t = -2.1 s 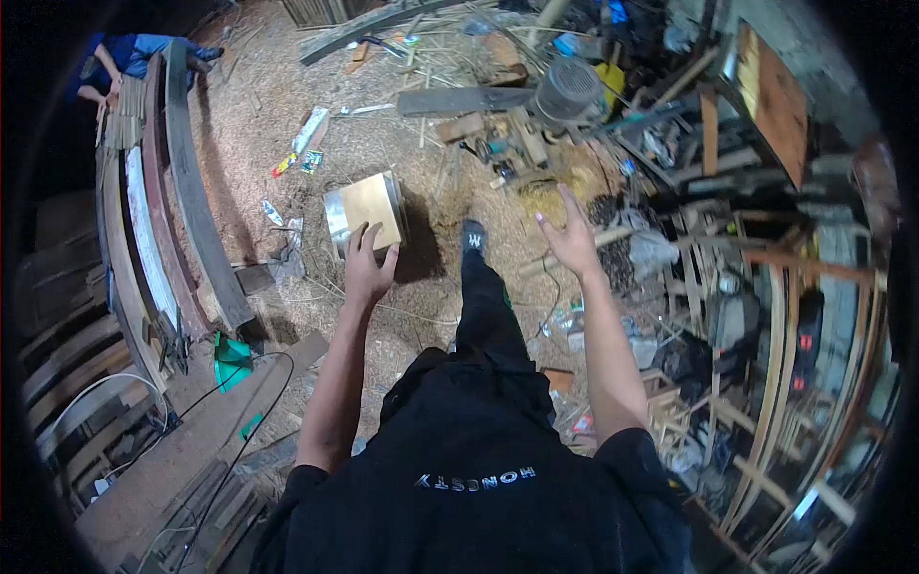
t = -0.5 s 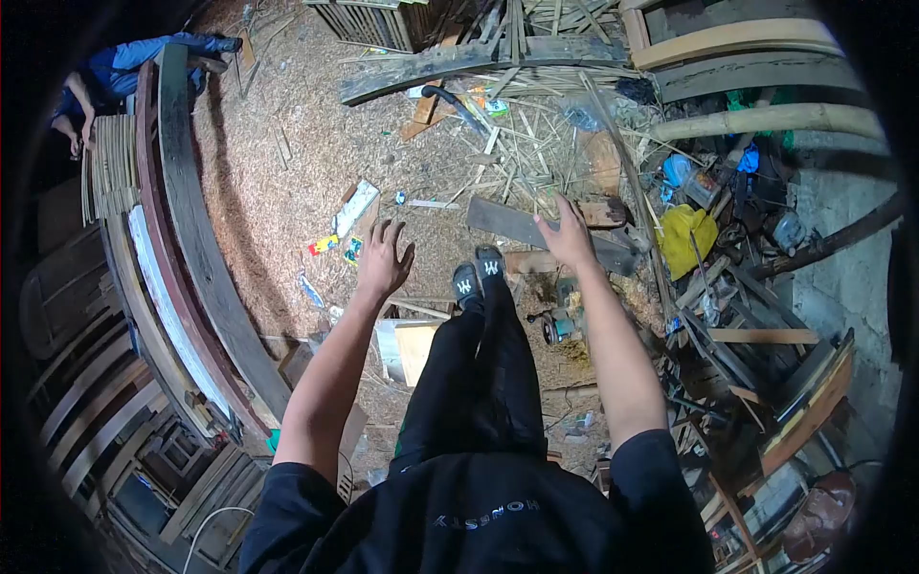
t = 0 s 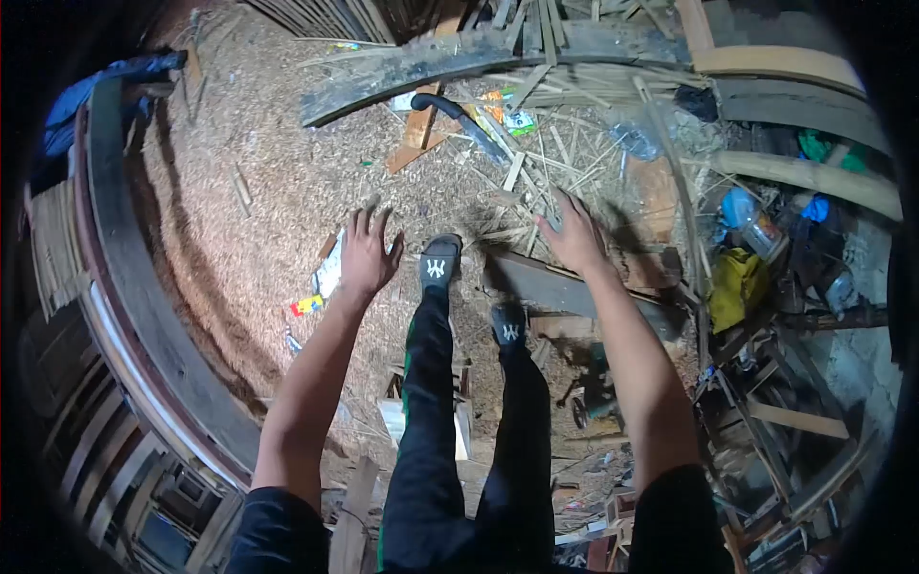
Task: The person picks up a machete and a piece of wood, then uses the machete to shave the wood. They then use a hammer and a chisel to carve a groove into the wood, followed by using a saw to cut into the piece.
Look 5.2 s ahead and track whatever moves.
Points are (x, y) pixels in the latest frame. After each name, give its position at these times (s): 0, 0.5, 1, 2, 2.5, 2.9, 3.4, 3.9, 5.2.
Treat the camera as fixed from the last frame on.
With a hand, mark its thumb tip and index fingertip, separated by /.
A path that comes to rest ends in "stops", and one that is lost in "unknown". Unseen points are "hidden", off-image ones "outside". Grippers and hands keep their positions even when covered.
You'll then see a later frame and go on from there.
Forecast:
machete with black handle: (471, 126) (471, 126) (469, 127) (482, 103) (651, 144) (796, 541) outside outside outside
left hand: (400, 234)/(389, 207) (413, 157)/(410, 135) (431, 117)/(434, 97) (433, 89)/(433, 78) (459, 86)/(462, 49) outside/(786, 501) outside outside outside
right hand: (539, 217)/(556, 188) (488, 162)/(497, 146) (483, 146)/(487, 134) (522, 125)/(529, 123) (750, 239)/(765, 227) (792, 530)/(817, 512) outside outside outside

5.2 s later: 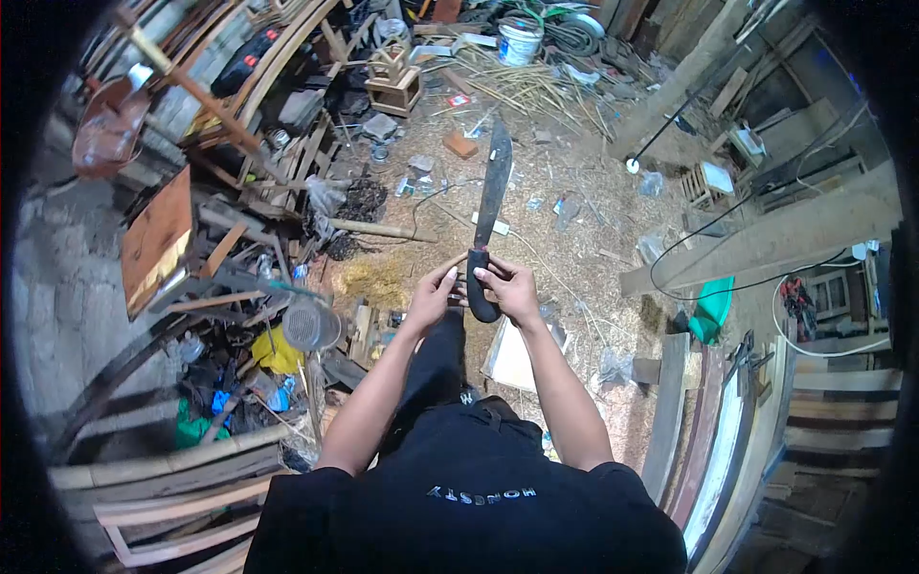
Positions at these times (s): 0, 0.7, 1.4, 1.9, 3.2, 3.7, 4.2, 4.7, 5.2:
machete with black handle: (490, 212) (522, 84) (609, 69) (692, 96) (769, 167) (787, 188) (808, 194) (824, 211) (839, 264)
left hand: (455, 271)/(465, 257) (497, 104)/(502, 96) (582, 76)/(589, 72) (664, 91)/(670, 94) (754, 150)/(759, 155) (771, 170)/(776, 175) (795, 172)/(797, 176) (813, 185)/(815, 188) (837, 241)/(839, 245)
right hand: (477, 274)/(479, 256) (506, 105)/(513, 106) (587, 81)/(593, 85) (668, 92)/(672, 96) (755, 155)/(756, 163) (777, 178)/(777, 184) (799, 183)/(799, 191) (816, 201)/(816, 207) (835, 251)/(833, 257)

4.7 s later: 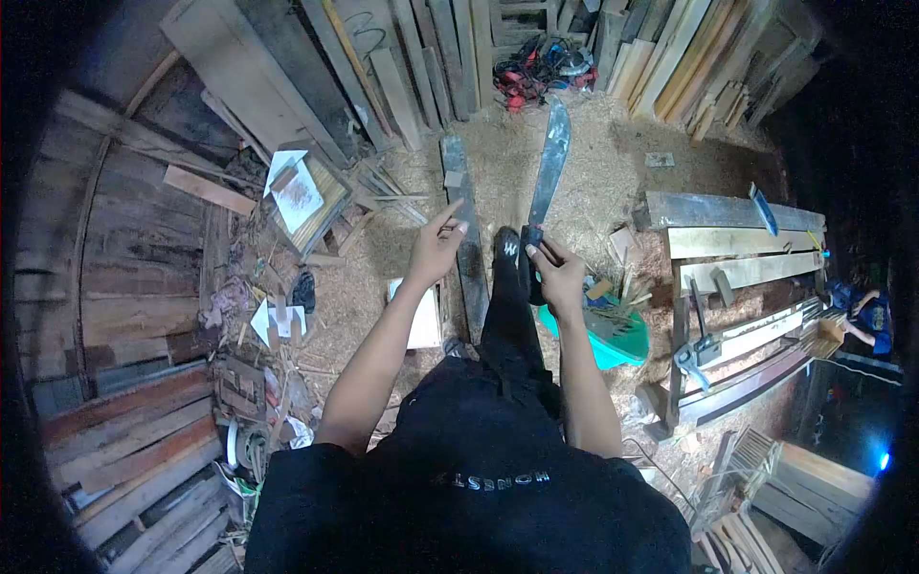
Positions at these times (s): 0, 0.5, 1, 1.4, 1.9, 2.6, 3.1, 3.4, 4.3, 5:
machete with black handle: (543, 197) (617, 126) (674, 148) (691, 176) (686, 237) (703, 266) (714, 267) (700, 262) (685, 264) (687, 265)
left hand: (465, 228)/(463, 201) (578, 100)/(578, 86) (647, 95)/(652, 88) (680, 98)/(688, 101) (714, 157)/(722, 165) (739, 201)/(744, 210) (754, 216)/(756, 226) (740, 235)/(742, 243) (715, 258)/(722, 268) (723, 337)/(728, 344)
right hand: (530, 251)/(535, 236) (616, 139)/(617, 137) (665, 145)/(669, 145) (674, 141)/(680, 154) (682, 191)/(683, 207) (709, 228)/(708, 241) (726, 229)/(722, 241) (713, 233)/(710, 244) (691, 243)/(688, 252) (709, 350)/(705, 363)

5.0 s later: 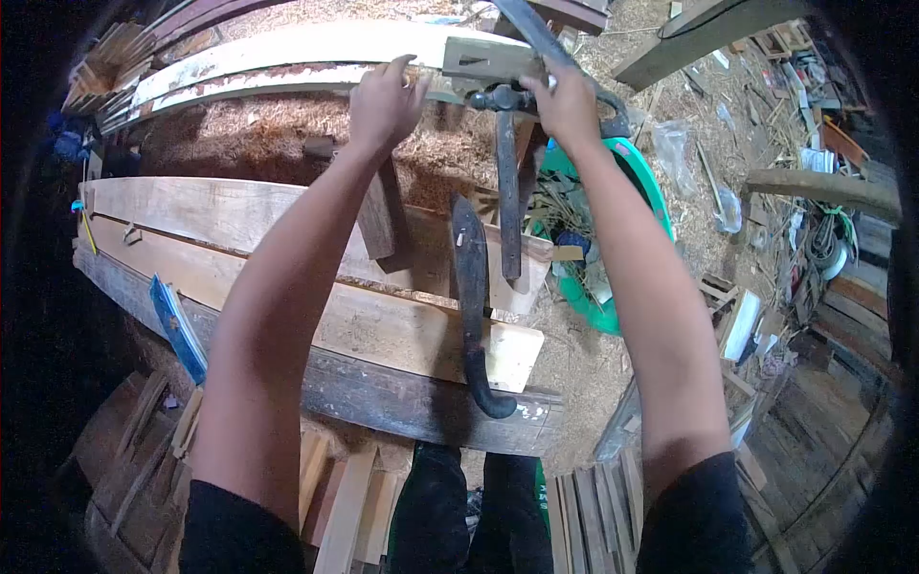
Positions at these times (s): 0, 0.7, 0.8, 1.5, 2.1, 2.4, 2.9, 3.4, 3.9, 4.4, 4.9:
machete with black handle: (472, 301) (472, 301) (472, 301) (472, 301) (472, 301) (472, 301) (472, 301) (472, 301) (472, 301) (472, 301) (462, 284)
dark flat wood piece: (488, 59) (494, 65) (499, 76) (532, 165) (466, 141) (467, 83) (465, 51) (478, 85) (484, 104) (496, 100) (496, 103)
left hand: (431, 83)/(411, 58) (451, 78)/(434, 58) (444, 87)/(441, 64) (480, 182)/(463, 141) (427, 153)/(407, 123) (429, 90)/(415, 64) (442, 57)/(435, 28) (454, 95)/(457, 67) (468, 117)/(476, 84) (481, 108)/(481, 79) (471, 107)/(473, 81)
right hand: (522, 80)/(542, 59) (544, 76)/(557, 54) (549, 83)/(559, 63) (595, 210)/(593, 169) (583, 264)/(571, 237) (552, 268)/(543, 246) (531, 191)/(536, 175) (509, 188)/(519, 174) (508, 196)/(519, 181) (530, 252)/(534, 238) (459, 345)/(493, 335)

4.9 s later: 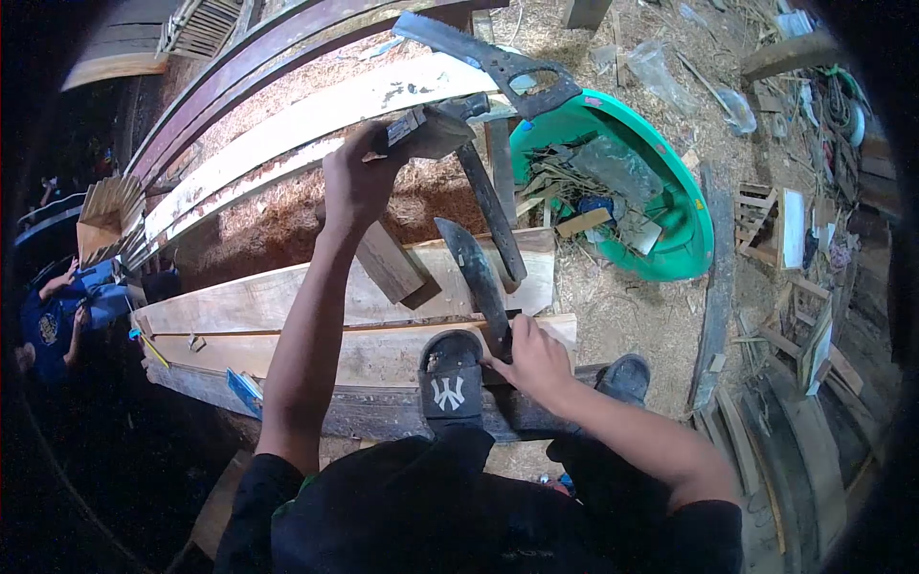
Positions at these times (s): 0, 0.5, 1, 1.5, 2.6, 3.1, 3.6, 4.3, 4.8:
machete with black handle: (485, 294) (513, 285) (584, 167) (498, 154) (478, 155) (512, 141) (485, 145) (515, 135) (468, 143)
dark flat wood piece: (427, 133) (422, 136) (426, 138) (442, 147) (445, 170) (452, 172) (455, 170) (462, 166) (453, 167)
left hand: (406, 149)/(396, 125) (404, 155)/(391, 137) (421, 158)/(404, 138) (440, 158)/(425, 136) (426, 190)/(412, 169) (432, 192)/(420, 172) (432, 188)/(423, 166) (440, 184)/(432, 157) (431, 186)/(425, 161)
right hand: (492, 354)/(521, 335) (534, 351)/(551, 348) (652, 296)/(678, 293) (528, 231)/(537, 246) (514, 231)/(525, 231) (530, 221)/(541, 226) (521, 214)/(536, 214) (536, 223)/(541, 230) (513, 212)/(525, 214)

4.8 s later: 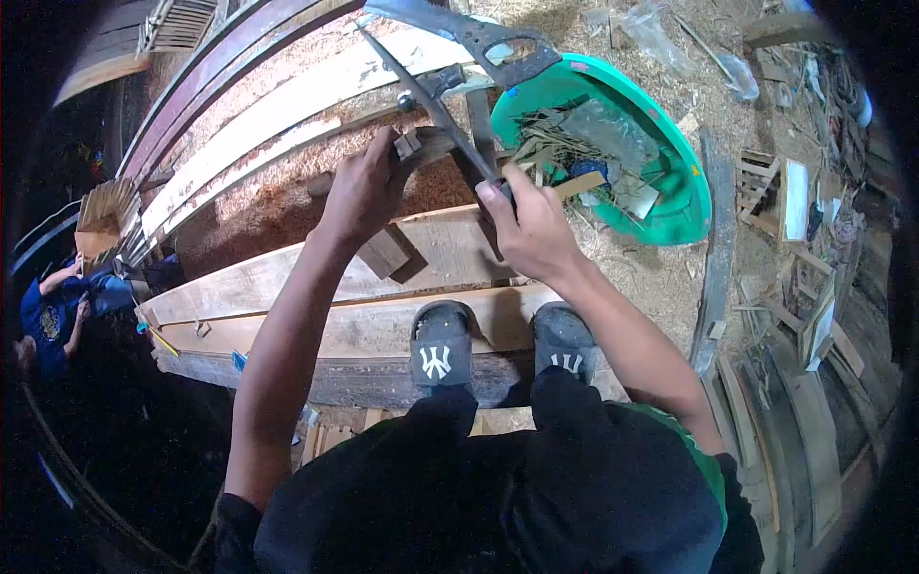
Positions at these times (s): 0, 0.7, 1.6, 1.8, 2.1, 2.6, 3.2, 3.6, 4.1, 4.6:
machete with black handle: (442, 118) (483, 102) (464, 120) (506, 90) (498, 104) (565, 106) (579, 76) (577, 81) (519, 120) (471, 158)
dark flat wood piece: (425, 145) (431, 141) (428, 146) (428, 142) (426, 142) (408, 144) (425, 155) (428, 169) (427, 178) (411, 185)
left hand: (405, 166)/(397, 142) (414, 159)/(405, 135) (410, 162)/(401, 138) (406, 159)/(400, 137) (408, 164)/(397, 139) (367, 168)/(350, 130) (377, 181)/(369, 139) (387, 183)/(378, 149) (372, 178)/(379, 162) (359, 183)/(363, 157)
right hand: (482, 190)/(498, 189) (505, 172)/(516, 178) (499, 182)/(510, 183) (514, 171)/(518, 171) (505, 185)/(514, 188) (581, 183)/(554, 192) (537, 147)/(544, 123) (533, 151)/(540, 135) (564, 245)/(559, 219) (597, 237)/(597, 237)

